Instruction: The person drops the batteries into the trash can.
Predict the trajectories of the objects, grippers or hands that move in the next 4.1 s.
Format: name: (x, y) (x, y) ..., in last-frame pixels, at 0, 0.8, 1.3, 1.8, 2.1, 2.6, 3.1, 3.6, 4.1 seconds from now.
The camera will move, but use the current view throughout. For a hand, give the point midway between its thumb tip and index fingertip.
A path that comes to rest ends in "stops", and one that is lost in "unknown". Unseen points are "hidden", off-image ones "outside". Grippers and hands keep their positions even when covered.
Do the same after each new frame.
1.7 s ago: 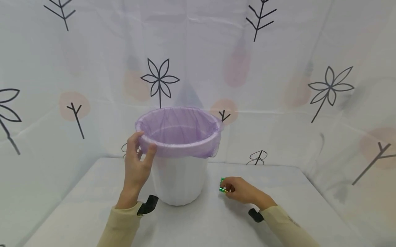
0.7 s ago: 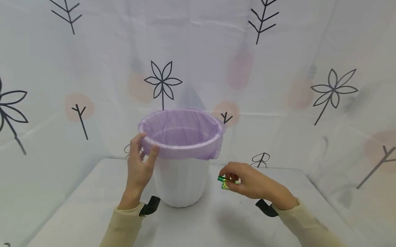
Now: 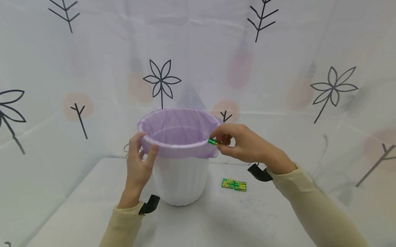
green and yellow battery: (214, 142) (191, 124) (185, 126) (186, 127) hidden hidden hidden hidden hidden
right hand: (221, 144) (198, 126) (192, 128) (192, 128) (192, 127) (201, 125) (219, 130) (237, 142) (241, 167)

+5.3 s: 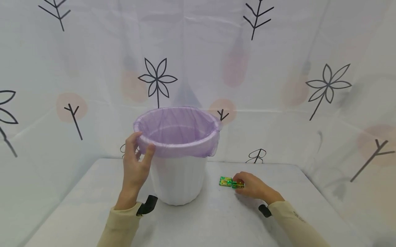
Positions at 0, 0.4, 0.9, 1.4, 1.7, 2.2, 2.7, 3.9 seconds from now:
green and yellow battery: (238, 187) (238, 187) (236, 190) (235, 191) (235, 192) (233, 185) (234, 177) (217, 132)
right hand: (240, 187) (241, 189) (240, 192) (240, 193) (239, 193) (239, 186) (239, 179) (223, 133)

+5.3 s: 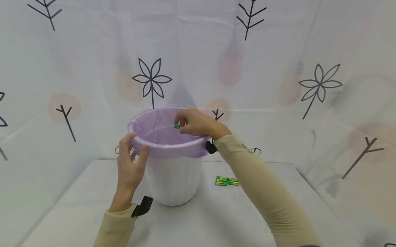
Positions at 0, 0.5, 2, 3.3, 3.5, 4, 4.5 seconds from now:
right hand: (184, 128) (184, 128) (221, 132) (227, 175) (226, 180) (224, 186) (225, 188)

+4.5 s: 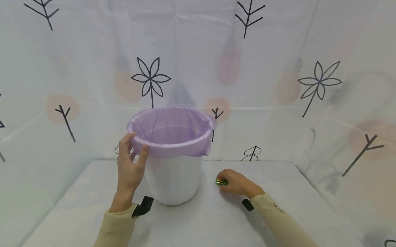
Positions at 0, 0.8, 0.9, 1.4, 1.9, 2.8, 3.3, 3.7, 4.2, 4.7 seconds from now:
green and yellow battery: (222, 183) (218, 187) (217, 187) (217, 188) (218, 184) (226, 174) (224, 156) (213, 142) (191, 128) (180, 125)
right hand: (225, 187) (223, 189) (223, 189) (222, 189) (224, 187) (231, 177) (230, 158) (218, 144) (197, 131) (187, 127)

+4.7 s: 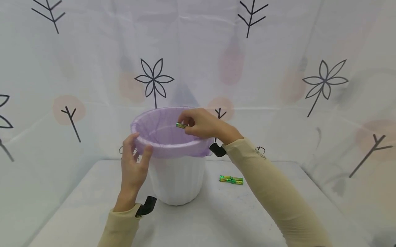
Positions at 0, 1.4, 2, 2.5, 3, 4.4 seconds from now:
right hand: (189, 127) (185, 127) (196, 125) (215, 131) (230, 149) (239, 182)

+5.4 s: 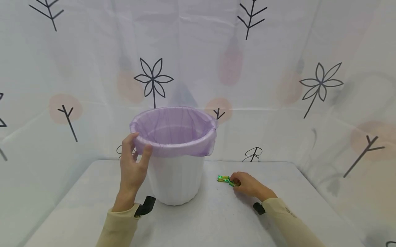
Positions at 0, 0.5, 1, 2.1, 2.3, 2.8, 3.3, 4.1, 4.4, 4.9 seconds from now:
green and yellow battery: (233, 184) (233, 184) (232, 183) (233, 165) (233, 157) (222, 136) (197, 127) (180, 126) (180, 127) hidden
right hand: (238, 186) (237, 187) (237, 185) (238, 167) (238, 159) (227, 138) (203, 128) (187, 127) stops

